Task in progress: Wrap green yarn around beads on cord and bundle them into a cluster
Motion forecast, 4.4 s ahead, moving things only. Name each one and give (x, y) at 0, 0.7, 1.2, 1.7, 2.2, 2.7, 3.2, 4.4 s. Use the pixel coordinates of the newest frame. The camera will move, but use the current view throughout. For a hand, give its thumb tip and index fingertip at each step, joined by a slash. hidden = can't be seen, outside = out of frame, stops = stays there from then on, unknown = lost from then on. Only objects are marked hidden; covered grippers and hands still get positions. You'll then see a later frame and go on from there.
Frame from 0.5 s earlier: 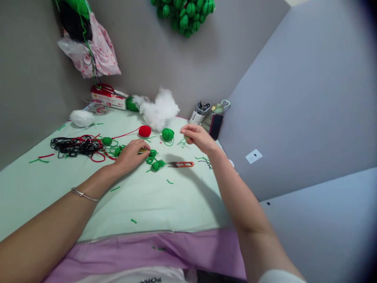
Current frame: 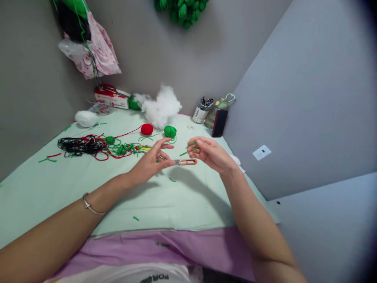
short green yarn strand: (188, 150) (175, 142) (115, 117) (83, 118) hidden hidden hidden hidden
small red bead piece on green yarn: hidden hidden hidden hidden hidden hidden (151, 145) (166, 151)
thin metal needle: hidden (191, 143) (191, 144) hidden hidden hidden (163, 143) hidden
left hand: (175, 161)/(172, 141) (148, 135)/(150, 140) (99, 112)/(117, 114) (92, 121)/(77, 106) (141, 144)/(140, 145) (141, 144)/(139, 145) (154, 139)/(151, 141) (160, 146)/(162, 145)
right hand: (195, 141)/(189, 144) (199, 134)/(197, 138) (196, 144)/(194, 140) (192, 146)/(188, 145) (191, 147)/(188, 148) (180, 147)/(178, 147) (166, 148)/(167, 149) (168, 148)/(169, 150)

